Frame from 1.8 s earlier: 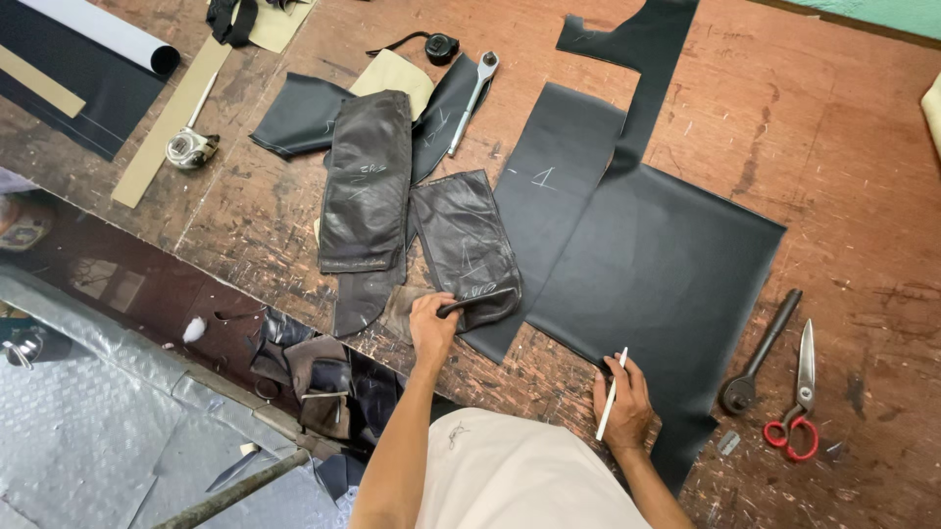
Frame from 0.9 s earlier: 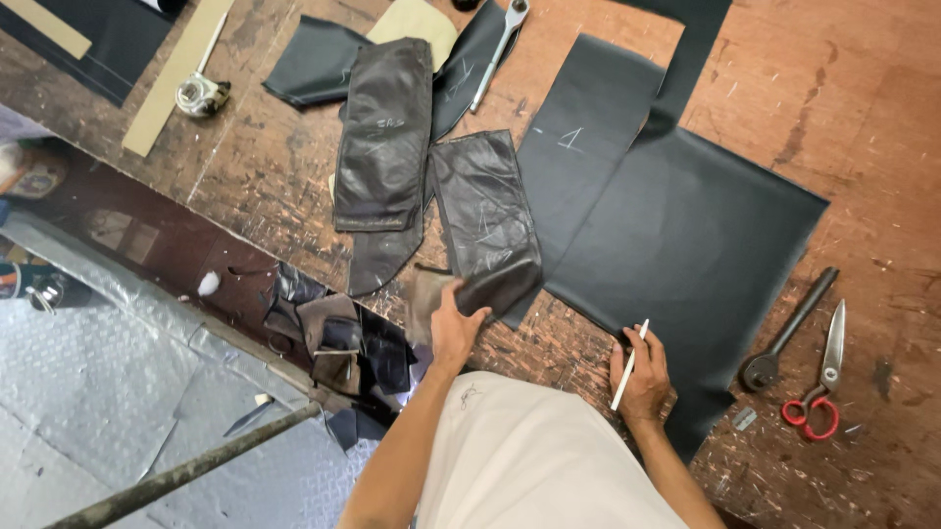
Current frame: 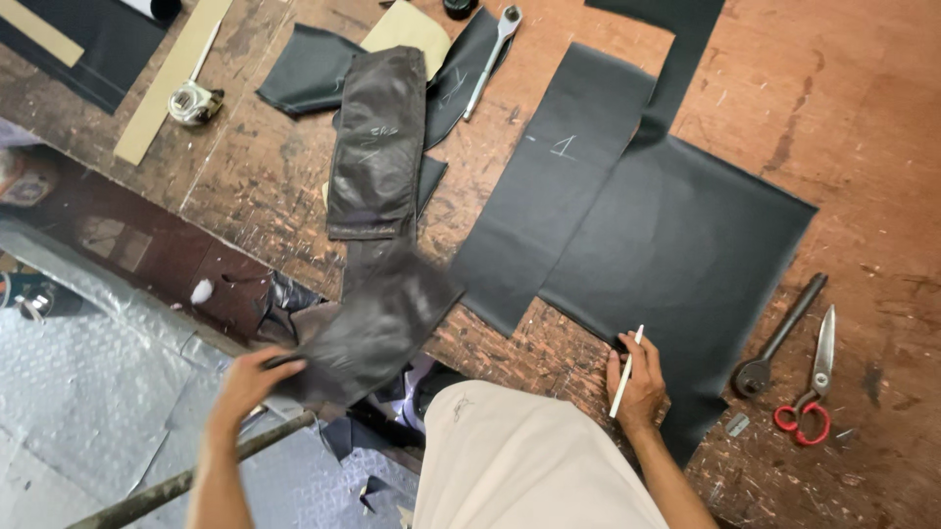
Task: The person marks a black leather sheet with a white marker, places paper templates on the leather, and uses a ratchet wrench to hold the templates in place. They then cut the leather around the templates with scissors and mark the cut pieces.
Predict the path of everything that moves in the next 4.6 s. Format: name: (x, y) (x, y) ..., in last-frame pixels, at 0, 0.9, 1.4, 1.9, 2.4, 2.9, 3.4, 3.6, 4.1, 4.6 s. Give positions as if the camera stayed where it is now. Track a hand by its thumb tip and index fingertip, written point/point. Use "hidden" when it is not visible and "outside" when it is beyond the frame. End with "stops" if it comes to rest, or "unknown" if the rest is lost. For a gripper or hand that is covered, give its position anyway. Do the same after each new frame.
white marker pen: (626, 372) (622, 370) (623, 370) (670, 394) (670, 411) (676, 406) (607, 376) (561, 350) (533, 231) (541, 219)
black leather strip marked 1: (556, 184) (556, 184) (556, 184) (556, 184) (556, 184) (551, 182) (544, 196) stops
left hand: (300, 365)/(292, 357) (734, 526)/(768, 517) (767, 497)/(840, 482) (508, 313)/(495, 255) (502, 308)/(467, 251) (475, 258)/(461, 242) (474, 305)/(466, 298) (473, 296)/(471, 299) (480, 250)/(498, 215) (473, 245)/(504, 209)
right hand: (615, 353)/(622, 337) (615, 359)/(626, 339) (615, 359)/(625, 339) (662, 371)/(675, 355) (658, 389)/(671, 374) (666, 384)/(678, 368) (602, 350)/(612, 336) (555, 322)/(561, 310) (524, 208)/(535, 202) (531, 201)/(533, 201)

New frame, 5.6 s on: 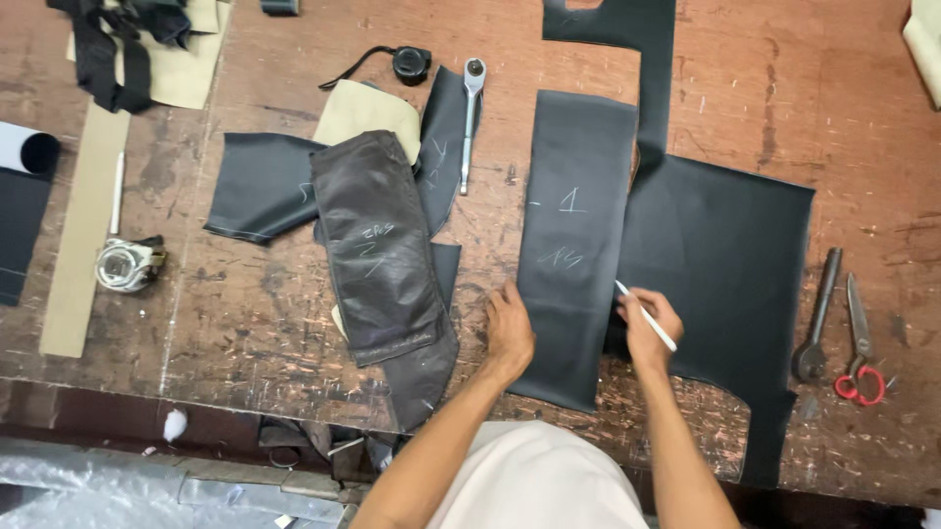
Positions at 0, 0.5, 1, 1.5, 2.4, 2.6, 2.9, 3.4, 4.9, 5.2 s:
white marker pen: (645, 316) (620, 334) (594, 286) (648, 367) (668, 397) (668, 393) (681, 416) (767, 480) (780, 366) (795, 359)
black leather strip marked 1: (573, 247) (571, 248) (571, 249) (567, 239) (262, 129) stops
long worn brown leather panel: (376, 247) (376, 247) (376, 247) (376, 247) (383, 250) (375, 248) (394, 261) (723, 253) (702, 280) (704, 277)
left hand: (518, 324)/(508, 280) (529, 319)/(514, 307) (529, 319)/(515, 307) (539, 295)/(530, 285) (371, 276)/(333, 258) (373, 288)/(329, 289) (404, 269)/(379, 222) (690, 265)/(682, 206) (654, 217)/(635, 208) (653, 219)/(630, 215)
right hand: (631, 295)/(631, 291) (604, 316)/(608, 304) (575, 272)/(578, 263) (637, 347)/(641, 337) (658, 372)/(663, 361) (660, 375)/(665, 363) (675, 395)/(683, 382) (764, 452)/(770, 441) (763, 356)/(790, 340) (780, 350)/(810, 334)

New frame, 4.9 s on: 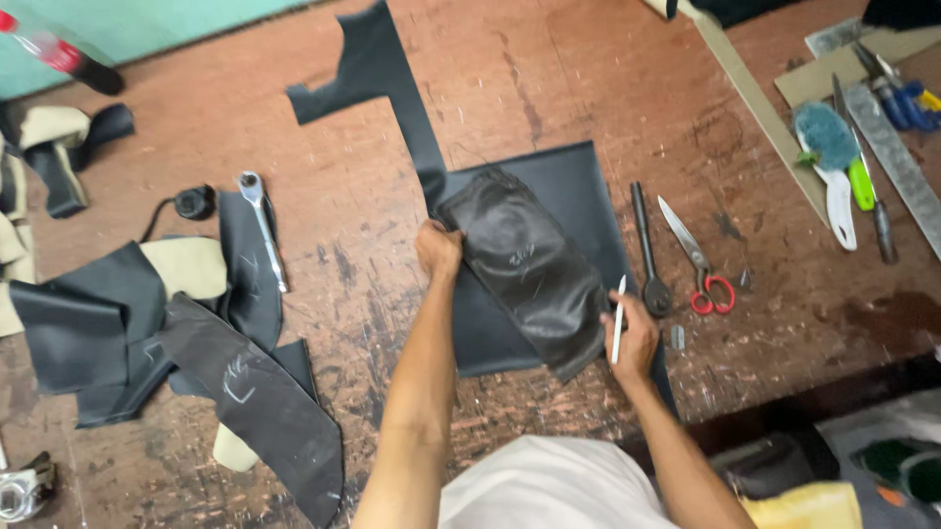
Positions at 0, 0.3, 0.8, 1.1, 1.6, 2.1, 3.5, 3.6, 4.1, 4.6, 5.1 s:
white marker pen: (617, 319) (628, 305) (629, 313) (528, 358) (424, 431) (610, 444) (432, 390) (385, 406) (365, 383) (376, 384) (384, 389)
long worn brown leather panel: (526, 269) (526, 266) (527, 286) (441, 325) (313, 364) stops
curved brown leather piece: (257, 400) (257, 400) (257, 400) (257, 400) (254, 403) (178, 418) (281, 438) stops
left hand: (465, 232)/(444, 231) (464, 234)/(442, 240) (446, 256)/(423, 256) (349, 293)/(331, 285) (244, 385)/(196, 392) (161, 370)/(135, 364) (284, 405)/(282, 373) (243, 391)/(237, 373) (223, 390)/(197, 387) (216, 381)/(168, 388) (123, 390)/(124, 393)
right hand: (603, 315)/(614, 292) (614, 303)/(626, 279) (619, 305)/(630, 280) (528, 340)/(530, 312) (447, 400)/(432, 384) (623, 417)/(642, 401) (462, 373)/(463, 364) (429, 389)/(429, 380) (410, 388)/(409, 363) (420, 394)/(418, 371) (426, 389)/(421, 369)

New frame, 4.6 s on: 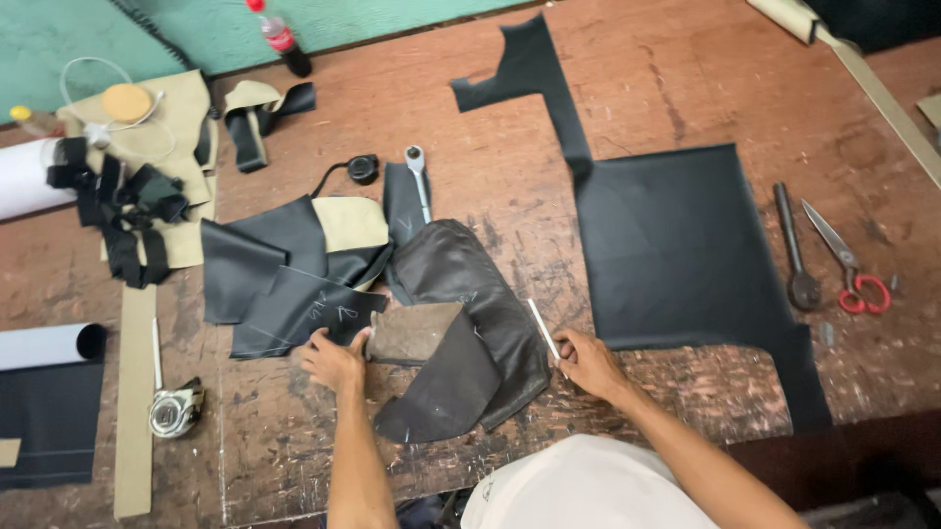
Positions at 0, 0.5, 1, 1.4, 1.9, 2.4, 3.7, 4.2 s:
notched rectangular beige-backed leather piece: hidden hidden (420, 301) (572, 313) (647, 314) (664, 351) (577, 334) (598, 352)
long curved beige-backed leather piece: (312, 309) (319, 295) (327, 294) (327, 294) (310, 265) (324, 253) (334, 274) (324, 297)
left hand: (363, 328)/(322, 327) (301, 315)/(295, 321) (368, 305)/(397, 302) (439, 319)/(434, 319) (288, 265)/(277, 260) (299, 195)/(283, 175) (333, 238)/(321, 230) (393, 265)/(377, 271)
right hand: (558, 361)/(556, 339) (564, 358)/(559, 338) (555, 347)/(555, 325) (622, 318)/(627, 303) (687, 319)/(703, 306) (703, 353)/(713, 336) (610, 340)/(620, 322) (647, 378)/(655, 362)

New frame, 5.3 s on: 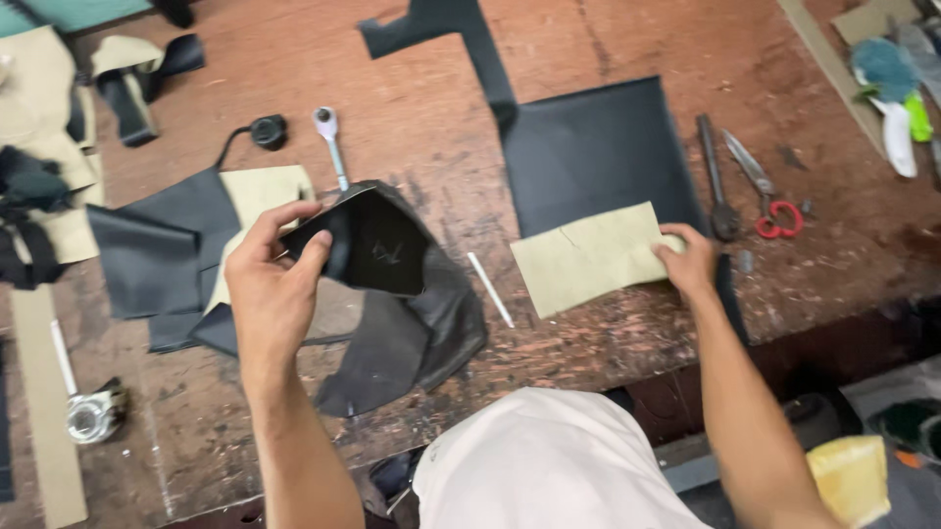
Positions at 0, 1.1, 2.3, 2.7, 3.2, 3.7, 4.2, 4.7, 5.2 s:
notched rectangular beige-backed leather piece: (591, 259) (634, 259) (643, 255) (760, 141) (660, 212) (638, 169) (629, 172) (636, 186) (636, 186)
pointed beige-backed leather piece: (360, 247) (644, 201) (556, 174) (581, 136) (566, 218) (555, 199) (558, 196) (564, 220) (564, 220)
large black leather sheet: (603, 176) (603, 176) (603, 176) (603, 176) (603, 176) (603, 176) (603, 176) (612, 183) (611, 209)
left hand: (327, 236)/(315, 207) (588, 204)/(578, 179) (543, 247)/(548, 255) (553, 143)/(542, 131) (596, 297)/(588, 272) (580, 243)/(561, 176) (584, 243)/(563, 177) (562, 268)/(522, 260) (571, 296)/(538, 299)
right hand: (651, 243)/(659, 225) (680, 179)/(685, 171) (665, 258)/(656, 245) (758, 123)/(771, 103) (672, 229)/(685, 209) (653, 178)/(666, 151) (654, 195)/(686, 158) (708, 287)/(730, 266) (714, 307)/(728, 307)

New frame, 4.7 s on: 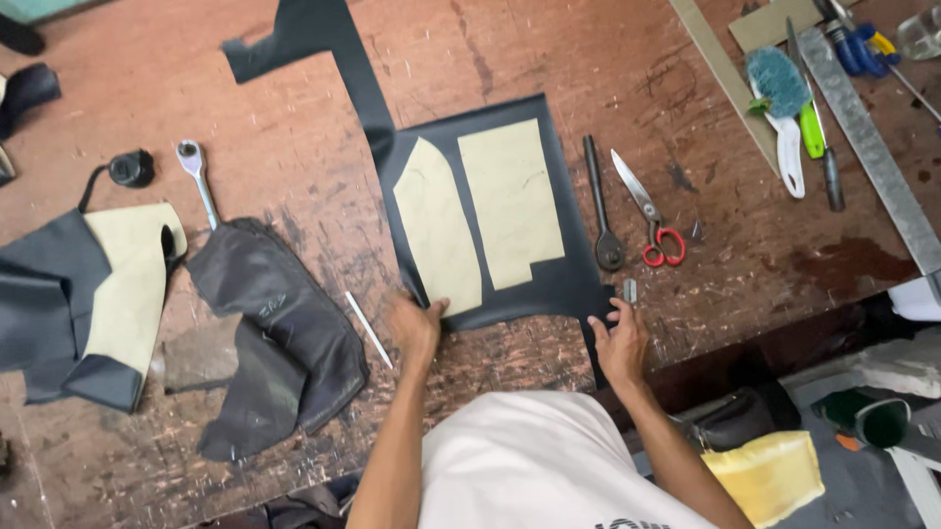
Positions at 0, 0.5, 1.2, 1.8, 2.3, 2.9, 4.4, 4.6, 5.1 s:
black leather strip marked 1: (41, 294) (41, 294) (41, 294) (41, 294) (26, 296) (39, 342) (14, 434) (32, 394) (5, 379)
curved brown leather piece: (247, 385) (247, 385) (261, 338) (213, 359) (213, 359) (213, 359) (218, 369) (243, 360) (74, 421)
large black leather sheet: (485, 217) (471, 259) (463, 258) (414, 258) stops
long curved beige-backed leather piece: (129, 316) (129, 316) (129, 316) (113, 309) (222, 300) stops
folded black and beige leather piece: (49, 382) (49, 382) (49, 382) (49, 382) (49, 382) (49, 382) outside outside outside
left hand: (445, 302)/(405, 295) (458, 329)/(428, 331) (305, 355)/(295, 331) (112, 351)/(103, 343) (94, 297)/(59, 286) (89, 322)/(84, 300) outside outside outside
right hand: (589, 320)/(611, 298) (603, 335)/(621, 333) (557, 339)/(567, 326) (470, 346)/(482, 336) (431, 319)/(445, 300) (406, 304)/(404, 289) (253, 388)/(260, 348) (303, 347)/(292, 298) (130, 387)/(114, 378)

